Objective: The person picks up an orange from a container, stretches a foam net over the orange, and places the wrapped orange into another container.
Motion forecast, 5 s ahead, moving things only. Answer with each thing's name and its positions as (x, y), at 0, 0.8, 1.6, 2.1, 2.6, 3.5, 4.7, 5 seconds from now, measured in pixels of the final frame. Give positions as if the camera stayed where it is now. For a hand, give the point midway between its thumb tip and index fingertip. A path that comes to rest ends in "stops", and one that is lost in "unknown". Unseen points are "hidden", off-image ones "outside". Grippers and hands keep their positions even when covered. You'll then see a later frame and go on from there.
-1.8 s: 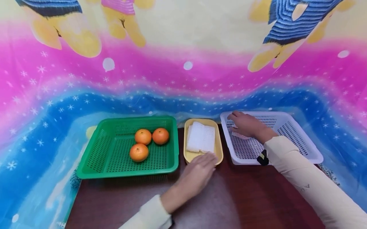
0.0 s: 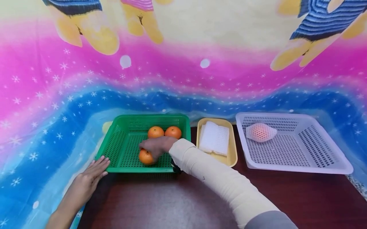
orange: (148, 156) (173, 132) (225, 147) (229, 184) (226, 194) stops
left hand: (109, 168) (111, 169) (114, 168) (116, 168) (115, 167) (162, 159) (211, 165) (211, 165)
right hand: (149, 158) (171, 132) (226, 145) (229, 185) (226, 194) (218, 155) (215, 139) (216, 136)

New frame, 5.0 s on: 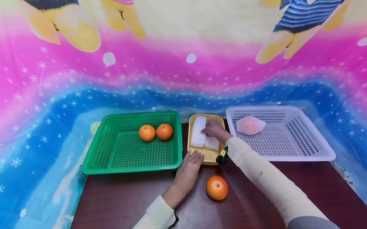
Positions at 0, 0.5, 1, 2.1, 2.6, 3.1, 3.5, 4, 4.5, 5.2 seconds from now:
white foam net sleeve: (199, 131) (200, 124) (208, 126) (219, 169) (219, 170) (221, 175) (221, 178) stops
left hand: (202, 161) (203, 161) (203, 160) (213, 177) (213, 177) (216, 180) (216, 182) (215, 182) (215, 182) (215, 185)
right hand: (206, 132) (206, 122) (214, 126) (226, 169) (230, 179) (228, 184) (228, 186) (228, 185) (229, 186) (227, 189)

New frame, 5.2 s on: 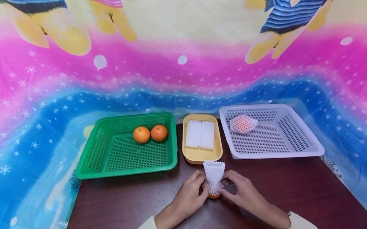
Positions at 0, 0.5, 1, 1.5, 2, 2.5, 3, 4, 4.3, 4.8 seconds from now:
white foam net sleeve: (214, 177) (217, 179) (217, 180) (216, 185) (213, 187) stops

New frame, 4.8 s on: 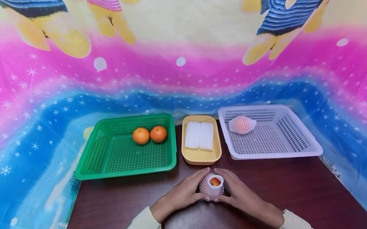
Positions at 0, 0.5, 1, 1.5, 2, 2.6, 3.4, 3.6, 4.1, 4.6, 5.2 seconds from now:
orange: (212, 188) (212, 188) (213, 188) (212, 188) (212, 189) (213, 189) (213, 187) (212, 180) (213, 165) (211, 160) (212, 161)
white foam net sleeve: (212, 188) (212, 188) (213, 188) (213, 188) (212, 189) (213, 189) (213, 187) (213, 180) (213, 165) (211, 160) (212, 161)
left hand: (212, 184) (212, 186) (212, 185) (213, 184) (212, 186) (212, 186) (212, 185) (213, 180) (211, 160) stops
right hand: (216, 187) (216, 188) (217, 188) (217, 185) (216, 187) (216, 188) (217, 186) (218, 182) (221, 164) (220, 159) (218, 159)

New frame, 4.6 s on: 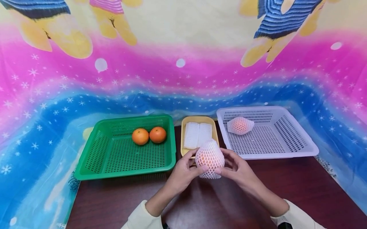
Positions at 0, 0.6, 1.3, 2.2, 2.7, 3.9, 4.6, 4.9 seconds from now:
orange: (210, 160) (211, 161) (259, 119) (265, 125) (266, 124) (267, 125) stops
white foam net sleeve: (210, 160) (211, 161) (257, 118) (263, 125) (264, 124) (265, 125) (269, 125) (269, 125)
left hand: (208, 157) (209, 157) (226, 158) (243, 154) (243, 156) (235, 156) (140, 164) (104, 168)
right hand: (219, 159) (217, 159) (260, 121) (269, 125) (270, 126) (266, 123) (217, 118) (174, 116)

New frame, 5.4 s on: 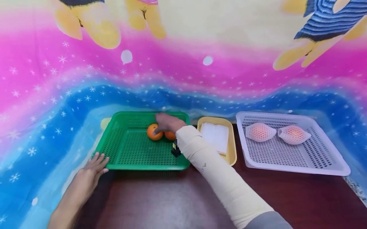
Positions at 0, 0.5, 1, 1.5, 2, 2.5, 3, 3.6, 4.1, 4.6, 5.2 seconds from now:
orange: (155, 132) (154, 133) (147, 135) (145, 130) (167, 111) (200, 122) (226, 155) (226, 188) (225, 191) stops
left hand: (108, 165) (109, 165) (110, 164) (109, 164) (109, 165) (108, 166) (108, 166) (108, 166) (110, 165) (122, 157) (200, 167)
right hand: (154, 125) (152, 132) (146, 137) (143, 132) (164, 111) (199, 120) (226, 154) (225, 188) (224, 191) (225, 184) (216, 137)

